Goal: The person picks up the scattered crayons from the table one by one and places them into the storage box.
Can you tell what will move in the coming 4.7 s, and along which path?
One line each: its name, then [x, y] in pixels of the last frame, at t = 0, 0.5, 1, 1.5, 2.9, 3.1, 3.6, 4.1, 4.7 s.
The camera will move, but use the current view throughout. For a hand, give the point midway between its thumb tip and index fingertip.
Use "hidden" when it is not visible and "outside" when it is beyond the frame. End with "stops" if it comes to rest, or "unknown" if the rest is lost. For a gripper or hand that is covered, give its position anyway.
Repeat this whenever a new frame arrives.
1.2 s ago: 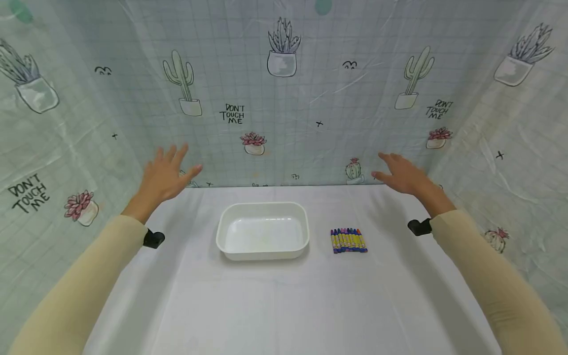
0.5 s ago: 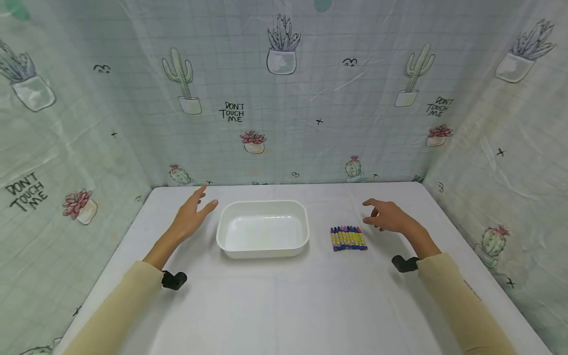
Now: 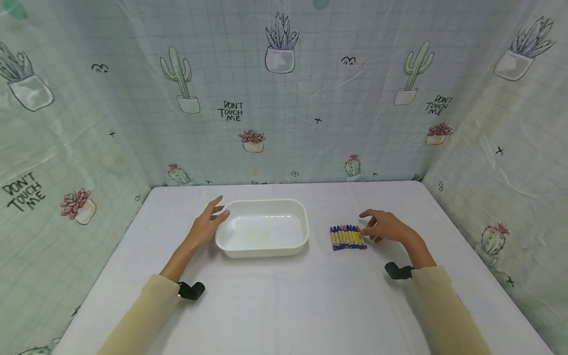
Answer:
orange crayon with yellow wrapper: [363, 239] [363, 239] [362, 237] [363, 237] [356, 220] [354, 220] [346, 215] [339, 212] [328, 210]
right hand: [358, 226] [355, 231] [356, 233] [357, 234] [351, 214] [348, 213] [339, 209] [332, 207] [321, 205]

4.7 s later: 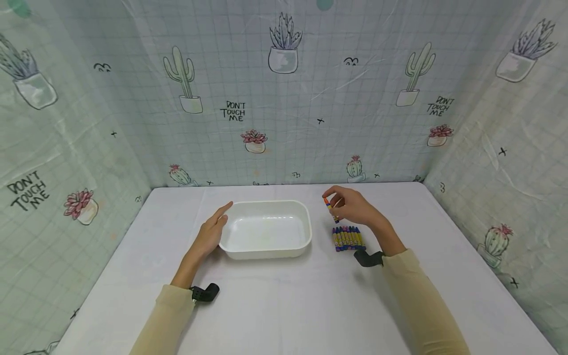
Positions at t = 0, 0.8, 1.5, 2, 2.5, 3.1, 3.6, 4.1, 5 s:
orange crayon with yellow wrapper: [331, 210] [312, 208] [283, 206] [269, 211] [259, 217] [255, 231] [254, 235] [252, 238] [253, 246]
right hand: [324, 205] [304, 204] [275, 203] [260, 209] [250, 216] [249, 229] [248, 235] [248, 237] [253, 220]

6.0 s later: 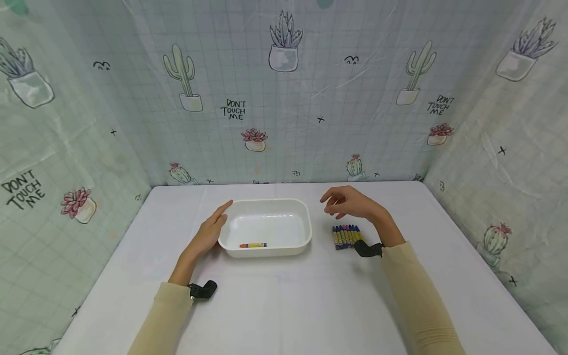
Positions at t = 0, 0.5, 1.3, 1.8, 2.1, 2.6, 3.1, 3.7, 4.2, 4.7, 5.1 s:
blue crayon with yellow wrapper: [361, 236] [361, 236] [361, 236] [361, 236] [361, 236] [363, 237] [364, 236] [365, 235] [363, 230] [362, 226] [356, 221]
right hand: [321, 208] [343, 213] [353, 222] [360, 229] [359, 231] [358, 230] [358, 233] [359, 231] [358, 225] [356, 220] [351, 217]

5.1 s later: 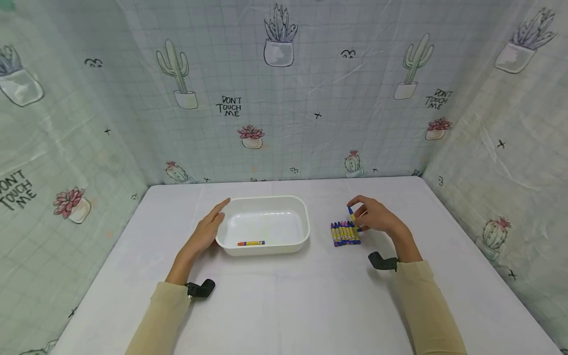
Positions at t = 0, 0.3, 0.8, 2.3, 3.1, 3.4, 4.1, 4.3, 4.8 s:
blue crayon with yellow wrapper: [354, 218] [349, 214] [337, 207] [284, 207] [260, 220] [256, 226] [252, 235] stops
right hand: [349, 213] [345, 210] [331, 204] [277, 208] [253, 220] [250, 227] [248, 234] stops

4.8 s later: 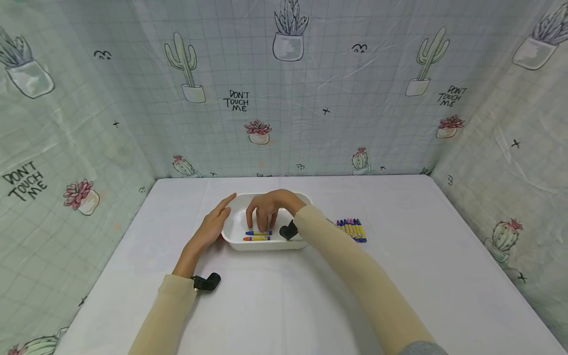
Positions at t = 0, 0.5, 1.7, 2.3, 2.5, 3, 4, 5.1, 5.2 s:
right hand: [254, 229] [259, 211] [330, 203] [355, 216] [358, 222] stops

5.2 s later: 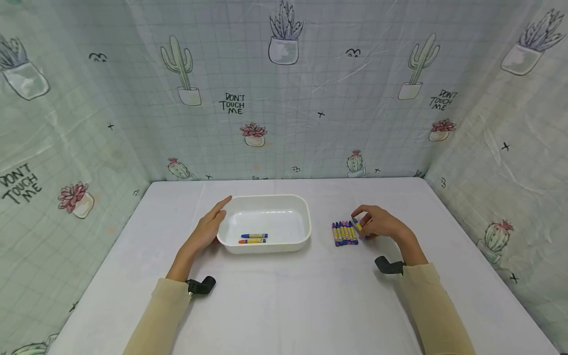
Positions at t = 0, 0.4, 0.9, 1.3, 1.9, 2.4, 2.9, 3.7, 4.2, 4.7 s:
gray-blue crayon with yellow wrapper: [359, 228] [356, 223] [347, 215] [330, 205] [307, 199] [288, 199] [270, 207] [257, 224] [256, 230] [255, 232]
right hand: [353, 227] [350, 222] [341, 213] [325, 204] [300, 197] [281, 198] [264, 207] [250, 225] [252, 231] [251, 230]

